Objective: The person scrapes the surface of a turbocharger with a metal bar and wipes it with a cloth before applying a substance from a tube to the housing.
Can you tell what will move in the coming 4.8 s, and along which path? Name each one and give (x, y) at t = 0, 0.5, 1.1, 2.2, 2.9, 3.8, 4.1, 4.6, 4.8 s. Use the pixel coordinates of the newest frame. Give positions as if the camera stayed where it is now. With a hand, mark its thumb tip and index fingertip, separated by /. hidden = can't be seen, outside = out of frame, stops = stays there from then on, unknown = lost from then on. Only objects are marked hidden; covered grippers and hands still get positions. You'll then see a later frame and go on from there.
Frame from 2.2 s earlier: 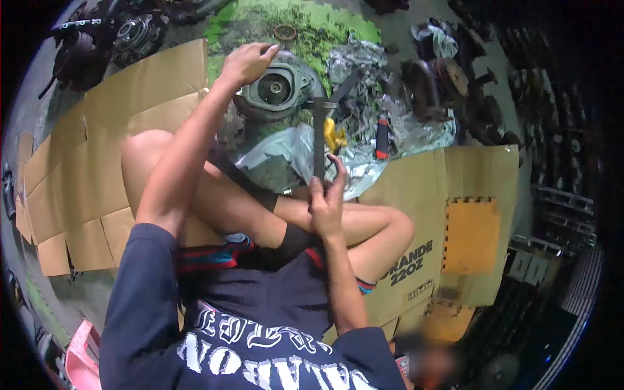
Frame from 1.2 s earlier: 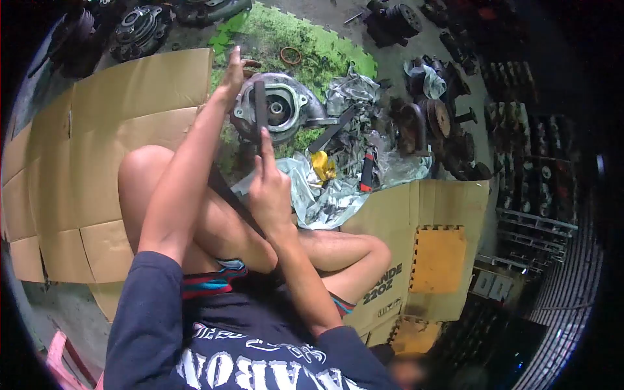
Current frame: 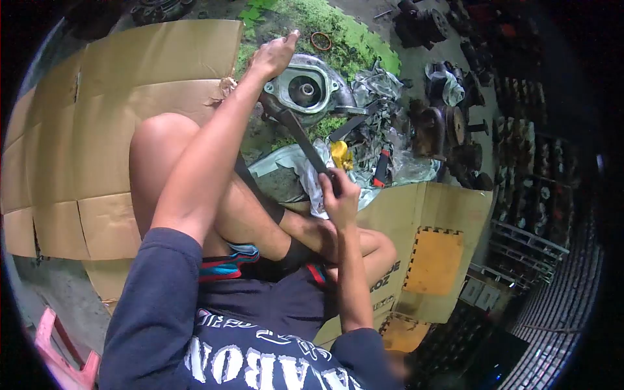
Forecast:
grey metal turbocharger: (307, 91) (305, 92) (304, 92) (302, 89) (294, 80) (293, 84) (305, 91) (292, 86) (296, 90)
flat metal bar (file): (308, 148) (313, 133) (284, 140) (340, 184) (315, 179) (306, 163) stops
left hand: (297, 32)/(284, 41) (312, 52)/(290, 55) (309, 37)/(302, 55) (306, 39)/(295, 50) (307, 56)/(299, 46) (310, 58)/(290, 49) (328, 69)/(307, 48) (297, 48)/(280, 50) (299, 53)/(281, 51)
right hand: (323, 176)/(327, 166) (336, 150)/(340, 160) (306, 158)/(316, 169) (346, 211)/(341, 215) (315, 196)/(319, 185) (298, 182)/(304, 169) (292, 179)/(300, 169) (292, 184)/(296, 178) (296, 187)/(297, 179)

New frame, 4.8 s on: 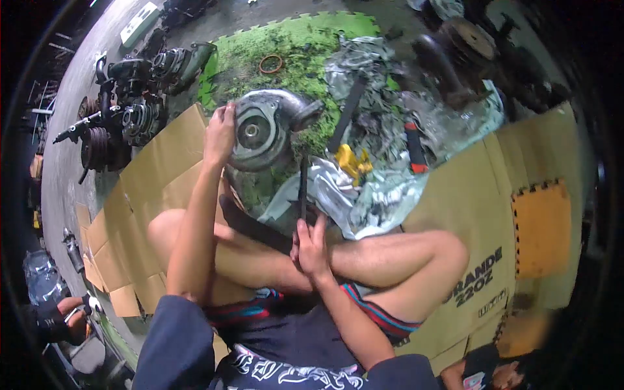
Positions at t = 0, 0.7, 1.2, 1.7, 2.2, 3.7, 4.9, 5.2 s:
grey metal turbocharger: (261, 129) (264, 131) (262, 132) (266, 130) (266, 128) (266, 161) (258, 167) (260, 170)
flat metal bar (file): (303, 191) (299, 193) (310, 185) (289, 160) (274, 199) (364, 195) (304, 186) (301, 201)
left hand: (229, 103)/(228, 107) (233, 102)/(231, 105) (230, 110)/(223, 108) (234, 107)/(227, 110) (234, 105)/(227, 109) (241, 118)/(244, 106) (235, 112)/(238, 97) (240, 115)/(242, 97)
right hand: (300, 220)/(309, 209) (298, 229)/(303, 221) (305, 224)/(320, 200) (293, 201)/(290, 170) (276, 233)/(281, 203) (364, 236)/(369, 210) (326, 219)/(319, 191) (327, 234)/(318, 206)

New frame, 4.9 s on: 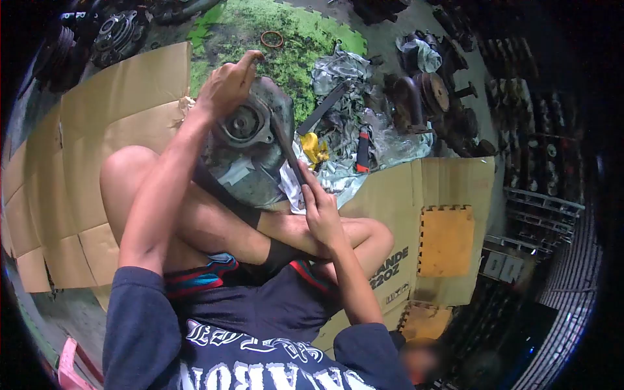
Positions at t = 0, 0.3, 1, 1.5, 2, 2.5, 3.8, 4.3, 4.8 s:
flat metal bar (file): (290, 156) (288, 169) (324, 169) (327, 165) (323, 166) stops
right hand: (303, 189)/(301, 164) (307, 202)/(303, 176) (323, 202)/(329, 180) (325, 197)/(331, 178) (322, 197)/(329, 178) (320, 197)/(327, 177) (321, 196)/(327, 177) (321, 195)/(324, 181) (321, 193)/(323, 181)

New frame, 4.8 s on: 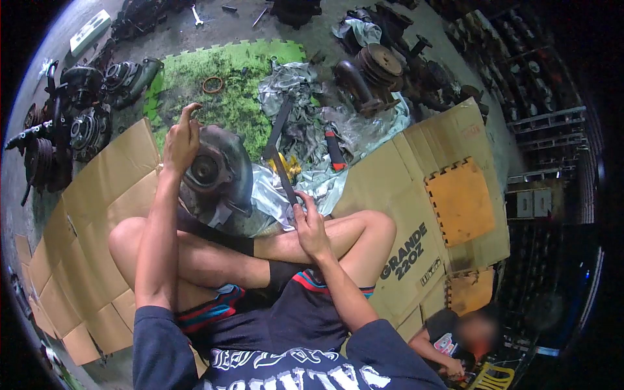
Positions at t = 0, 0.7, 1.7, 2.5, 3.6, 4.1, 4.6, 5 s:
flat metal bar (file): (285, 180) (284, 181) (262, 197) (223, 157) (267, 189) (237, 164) (254, 173) (256, 174)
right hand: (296, 206)/(296, 193) (295, 205)/(296, 192) (275, 228)/(271, 212) (234, 179)/(235, 163) (274, 214)/(271, 191) (252, 186)/(238, 161) (274, 199)/(252, 174) (274, 201)/(254, 173)

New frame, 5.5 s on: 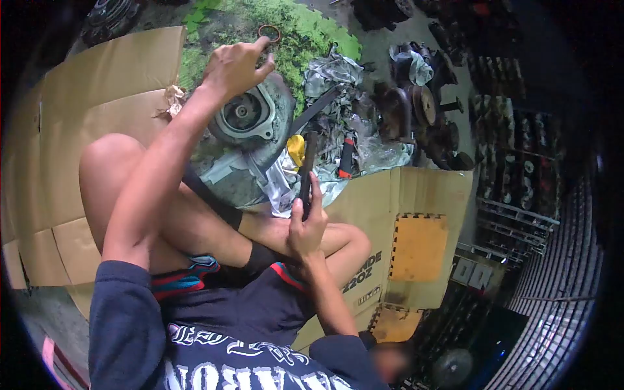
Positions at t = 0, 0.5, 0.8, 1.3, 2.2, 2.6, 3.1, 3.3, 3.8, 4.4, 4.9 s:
grey metal turbocharger: (250, 119) (246, 121) (245, 121) (243, 122) (210, 88) (217, 84) (210, 89) (211, 90) (209, 87) stops
flat metal bar (file): (308, 172) (280, 121) (277, 127) (281, 161) (279, 113) (285, 126) (290, 154) (299, 158) (299, 155) stops
left hand: (271, 57)/(264, 42) (247, 60)/(236, 58) (246, 60)/(236, 52) (239, 66)/(231, 46) (229, 39)/(216, 29) (231, 36)/(221, 26) (231, 34)/(215, 25) (232, 35)/(215, 26) (229, 35)/(213, 27) stops
right hand: (301, 200)/(315, 176) (288, 155)/(291, 125) (282, 161)/(286, 129) (281, 187)/(288, 158) (269, 138)/(278, 113) (270, 156)/(277, 134) (271, 184)/(294, 162) (285, 174)/(301, 160) (289, 169)/(300, 159) (293, 168)/(294, 163) (292, 168)/(293, 163)

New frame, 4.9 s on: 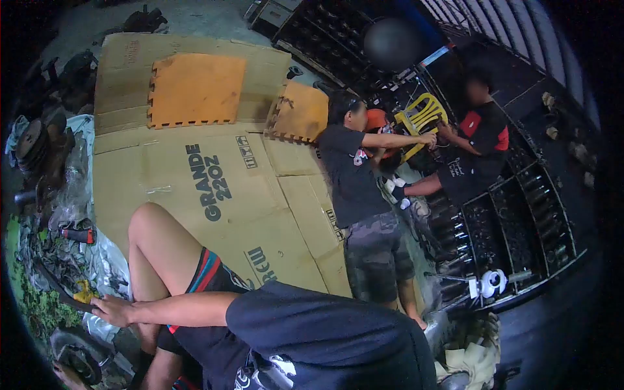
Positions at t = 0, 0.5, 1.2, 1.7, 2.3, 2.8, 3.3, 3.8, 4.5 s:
flat metal bar (file): (82, 306) (82, 307) (81, 308) (79, 308) (81, 315) (83, 321) (78, 319) (79, 322) (70, 315)
right hand: (94, 312)/(92, 305) (94, 312)/(95, 304) (105, 320)/(99, 308) (108, 320)/(105, 313) (100, 315)/(95, 302) (101, 335)/(82, 317) (96, 334)/(85, 319) (90, 331)/(83, 318) (85, 238)/(85, 222)

